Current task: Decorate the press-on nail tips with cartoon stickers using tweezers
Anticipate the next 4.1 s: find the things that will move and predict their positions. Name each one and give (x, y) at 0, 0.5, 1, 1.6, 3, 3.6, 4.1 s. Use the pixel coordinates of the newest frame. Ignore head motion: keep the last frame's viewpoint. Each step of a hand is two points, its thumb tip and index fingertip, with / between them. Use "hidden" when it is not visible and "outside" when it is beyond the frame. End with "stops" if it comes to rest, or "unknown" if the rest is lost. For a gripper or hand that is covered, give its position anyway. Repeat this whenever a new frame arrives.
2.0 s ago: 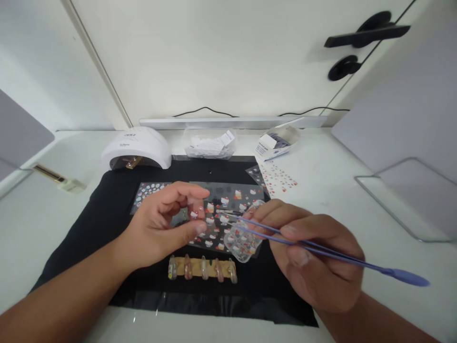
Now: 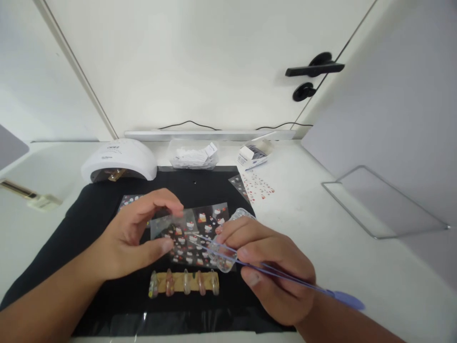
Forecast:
purple tweezers: (280, 274) (265, 269) (242, 253) (238, 258) (266, 272) (266, 278) (275, 268)
clear sticker sheet with white and red cartoon cats: (190, 235) (188, 240) (177, 226) (175, 223) (180, 240) (182, 243) (188, 253)
left hand: (174, 239)/(184, 213) (175, 242)/(196, 228) (176, 229)/(189, 212) (173, 228)/(185, 201) (178, 234)/(193, 223) (184, 237)/(192, 224) (184, 241)/(199, 229)
right hand: (244, 270)/(236, 261) (239, 275)/(223, 264) (232, 256)/(224, 246) (226, 266)/(213, 253) (241, 273)/(227, 260) (239, 282)/(227, 266) (257, 276)/(241, 261)

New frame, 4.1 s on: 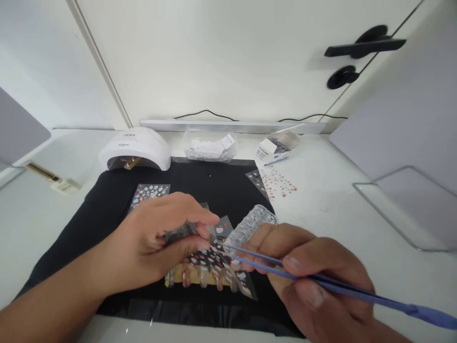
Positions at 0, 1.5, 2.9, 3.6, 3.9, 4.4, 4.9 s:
purple tweezers: (336, 286) (316, 301) (306, 299) (315, 296) (319, 283) (314, 282) (315, 286)
clear sticker sheet with white and red cartoon cats: (214, 252) (209, 271) (199, 248) (203, 252) (206, 251) (214, 258) (223, 263)
left hand: (208, 239)/(227, 228) (209, 254)/(215, 257) (203, 237)/(213, 228) (203, 236)/(219, 232) (203, 237)/(220, 230) (205, 246)/(217, 245) (204, 260)/(223, 256)
right hand: (302, 290)/(288, 272) (289, 302)/(265, 288) (279, 312)/(249, 300) (284, 297)/(262, 280) (288, 282)/(272, 269) (294, 286)/(272, 273) (315, 300)/(285, 289)

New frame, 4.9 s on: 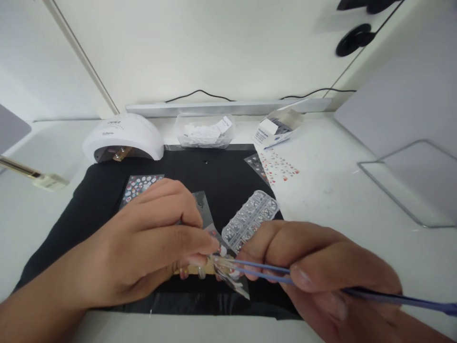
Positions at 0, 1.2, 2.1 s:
purple tweezers: (336, 287) (327, 279) (329, 266)
clear sticker sheet with white and red cartoon cats: (220, 257) (221, 259) (195, 215)
left hand: (199, 254)/(219, 249) (199, 249)/(218, 259) (187, 191)/(194, 186)

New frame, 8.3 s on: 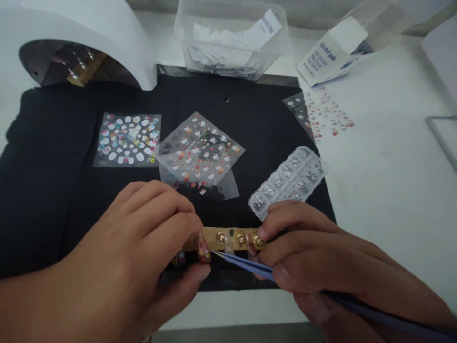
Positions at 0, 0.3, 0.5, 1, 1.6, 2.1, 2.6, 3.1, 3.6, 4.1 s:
purple tweezers: hidden hidden (346, 286) hidden hidden hidden hidden hidden hidden outside
left hand: (198, 246)/(206, 239) (198, 251)/(207, 239) (192, 248)/(210, 231) (197, 226)/(205, 251) (198, 223)/(200, 248) (206, 219)/(201, 250) (206, 226)/(200, 257) (145, 162)/(158, 182) (136, 118)/(130, 93) (145, 163)/(143, 138)

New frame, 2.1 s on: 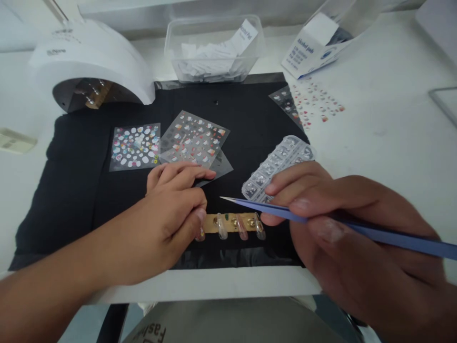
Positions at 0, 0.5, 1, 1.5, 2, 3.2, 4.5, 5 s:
purple tweezers: (339, 226) (346, 226) hidden hidden (453, 195) hidden hidden hidden
clear sticker sheet with pastel multicolored cartoons: (136, 147) (136, 147) (136, 147) (136, 147) (136, 147) (119, 136) (228, 178) (224, 188)
left hand: (201, 204)/(200, 231) (201, 210)/(200, 237) (146, 159)/(157, 173) (141, 129)/(135, 110) (151, 165)/(148, 144) (101, 157)/(106, 131) (209, 179)/(213, 148) (216, 195)/(224, 172)

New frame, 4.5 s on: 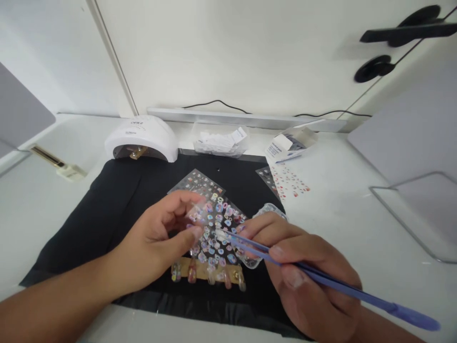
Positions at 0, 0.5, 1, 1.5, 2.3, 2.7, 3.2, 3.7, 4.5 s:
purple tweezers: (325, 278) (295, 268) (280, 268) (271, 268) (269, 264) (276, 261) (331, 334) (296, 314) (239, 279)
clear sticker sheet with pastel multicolored cartoons: (216, 229) (212, 235) (215, 236) (216, 239) (218, 240) (212, 240) (175, 190) (182, 199) (182, 199)
left hand: (204, 228)/(209, 209) (206, 239)/(212, 225) (206, 245)/(216, 226) (206, 249)/(217, 243) (205, 248)/(215, 244) (206, 248)/(213, 237) (177, 195)/(173, 180) (194, 280)/(199, 261) (204, 271)/(204, 269)
right hand: (286, 268)/(270, 258) (281, 272)/(262, 259) (277, 272)/(258, 261) (269, 276)/(249, 265) (271, 302)/(244, 268) (268, 265)/(253, 262) (279, 295)/(262, 299) (259, 303)/(246, 303) (241, 269)/(240, 290)

